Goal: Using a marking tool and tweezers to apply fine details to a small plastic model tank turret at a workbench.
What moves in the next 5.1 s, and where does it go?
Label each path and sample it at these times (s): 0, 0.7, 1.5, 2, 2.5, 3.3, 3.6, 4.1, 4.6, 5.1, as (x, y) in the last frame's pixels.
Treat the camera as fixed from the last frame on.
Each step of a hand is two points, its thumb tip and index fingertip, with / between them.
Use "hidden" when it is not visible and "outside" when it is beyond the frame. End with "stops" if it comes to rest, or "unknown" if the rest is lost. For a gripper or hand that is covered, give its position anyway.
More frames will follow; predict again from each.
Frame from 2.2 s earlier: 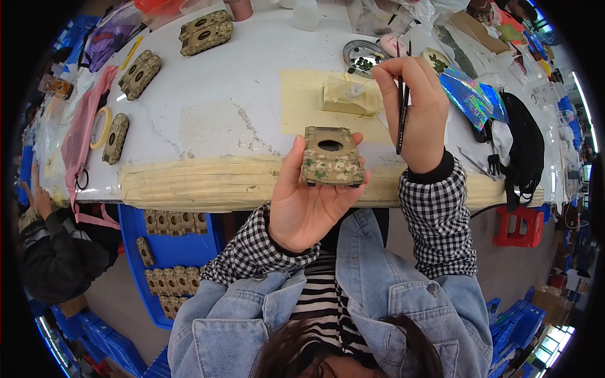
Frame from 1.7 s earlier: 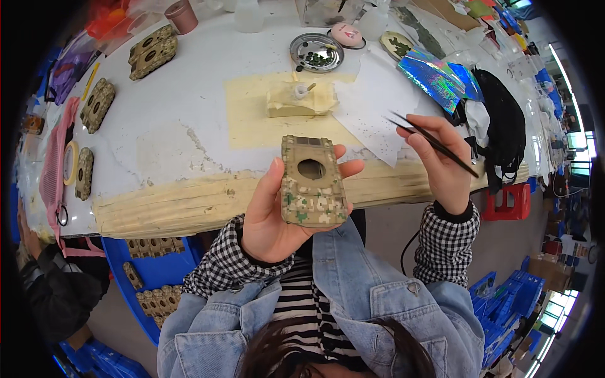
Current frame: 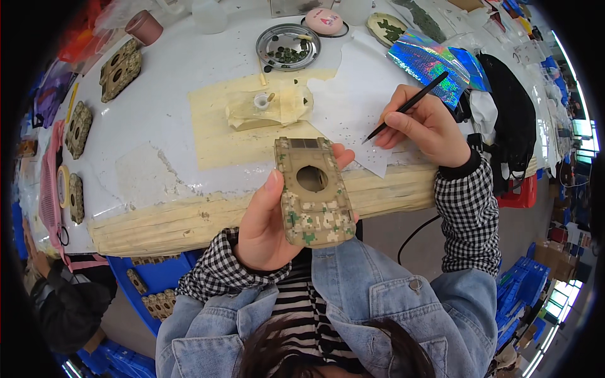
camouflage model tank hull: hidden (314, 191) (312, 190) (307, 184) (275, 195) stops
black tweezers: hidden (404, 107) (409, 103) (427, 110) (398, 193) (392, 202) (391, 205) (389, 202) (389, 205) (391, 210)

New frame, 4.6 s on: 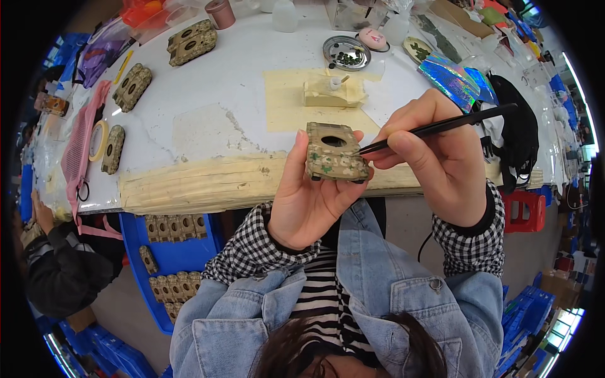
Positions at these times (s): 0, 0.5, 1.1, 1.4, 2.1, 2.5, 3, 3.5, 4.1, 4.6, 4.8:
camouflage model tank hull: (336, 151) (335, 151) (334, 150) (334, 149) (327, 147) (318, 143) (314, 142) (304, 146) (309, 151) stops
black tweezers: (435, 129) (436, 132) (435, 131) (435, 131) (453, 108) (420, 107) (404, 104) (381, 97) (395, 120) (383, 130) (383, 131)
small thin applicator stick: (344, 79) (344, 79) (344, 79) (344, 79) (344, 79) (344, 79) (344, 79) (341, 79) (337, 117) (331, 132) (332, 133)
right hand: (397, 137)/(395, 135) (396, 140)/(395, 135) (396, 138)/(394, 134) (395, 138)/(393, 133) (438, 104)/(427, 96) (398, 85)/(387, 78) (376, 91)/(368, 74) (353, 85)/(356, 74) (356, 115)/(354, 106) (343, 123)/(342, 119) (341, 124)/(343, 120)

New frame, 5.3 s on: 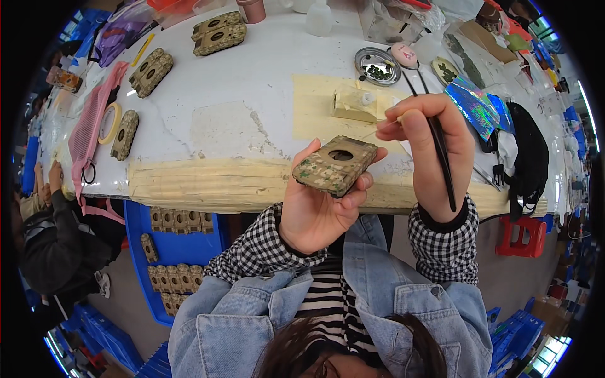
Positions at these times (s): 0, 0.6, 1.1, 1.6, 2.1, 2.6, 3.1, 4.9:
camouflage model tank hull: (335, 164) (342, 177) (376, 180) (379, 178) (383, 174) (379, 176) (368, 173) (354, 179)
black tweezers: (436, 135) (454, 123) (469, 152) (468, 145) (468, 145) (470, 145) (481, 157) (454, 179)
small thin applicator stick: (389, 120) (374, 98) stops
left hand: (313, 137)/(379, 151) (318, 144)/(381, 159) (359, 146)/(401, 147) (354, 135)/(394, 144) (362, 143)/(400, 143) (356, 135)/(395, 146) (347, 141)/(401, 157) (335, 151)/(386, 164)
right hand: (404, 114)/(400, 112) (458, 105)/(442, 80) (453, 148)/(447, 140) (459, 138)/(445, 139) (458, 137)/(444, 140) (460, 136)/(445, 138) (472, 152)/(451, 149) (423, 185)/(403, 179)

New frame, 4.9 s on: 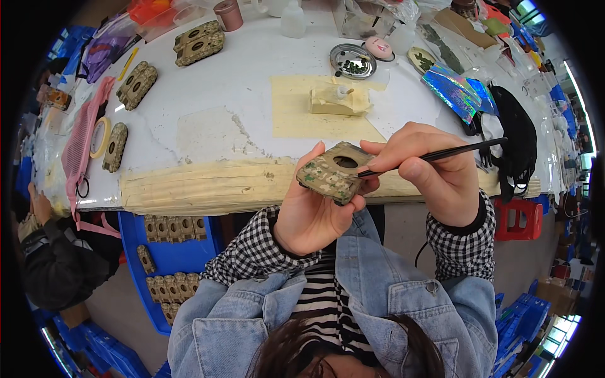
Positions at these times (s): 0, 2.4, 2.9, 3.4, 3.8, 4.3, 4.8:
black tweezers: (431, 157) (429, 157) (432, 162) (423, 202) stops
right hand: (400, 166)/(380, 163) (391, 169)/(375, 163) (396, 175)/(380, 162) (377, 213)/(369, 176) unknown

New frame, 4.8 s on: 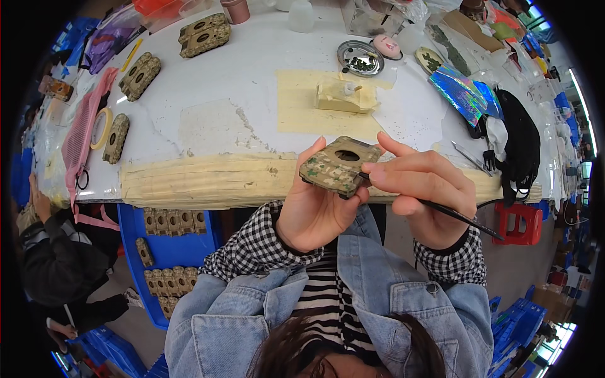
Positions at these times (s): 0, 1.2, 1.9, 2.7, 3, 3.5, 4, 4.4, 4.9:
black tweezers: (430, 204) (432, 200) (442, 191) (428, 219) (428, 210) (425, 209) (423, 209) (422, 209) (426, 202)
left hand: (314, 138)/(365, 147) (314, 140)/(364, 148) (311, 140)/(370, 139) (305, 139)/(366, 134) (312, 139)/(370, 141) (311, 140)/(366, 142) stops
right hand: (383, 214)/(377, 175) (384, 211)/(378, 174) (433, 207)/(408, 174) (418, 237)/(392, 192) (406, 217)/(385, 182) (392, 209)/(380, 182) unknown

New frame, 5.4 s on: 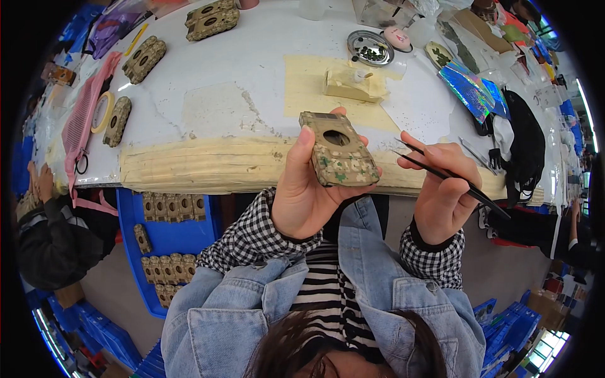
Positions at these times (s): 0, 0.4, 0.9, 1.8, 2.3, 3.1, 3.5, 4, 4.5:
camouflage model tank hull: (338, 149) (333, 150) (335, 159) (335, 160) (335, 160) (155, 146) (144, 126) (147, 121) (147, 121)
black tweezers: (452, 178) (449, 181) (413, 199) (416, 199) (419, 193) (467, 159) (462, 156) (459, 161) (443, 163)
camouflage model tank hull: (116, 121) (116, 121) (116, 121) (116, 121) (116, 121) (116, 121) (116, 121) (116, 121) (203, 123)
left hand: (294, 125)/(342, 110) (293, 121)/(344, 105) (298, 127)/(358, 110) (297, 128)/(358, 111) (298, 129)/(360, 111) (170, 147)/(140, 139) (158, 128)/(130, 121) (122, 135)/(102, 128) (206, 167)/(175, 108)
right hand: (457, 185)/(425, 151) (452, 188)/(416, 159) (412, 213)/(382, 191) (405, 217)/(378, 190) (435, 206)/(393, 189) (492, 169)/(455, 143) (479, 162)/(444, 140) (468, 155)/(448, 152) (437, 177)/(423, 158)

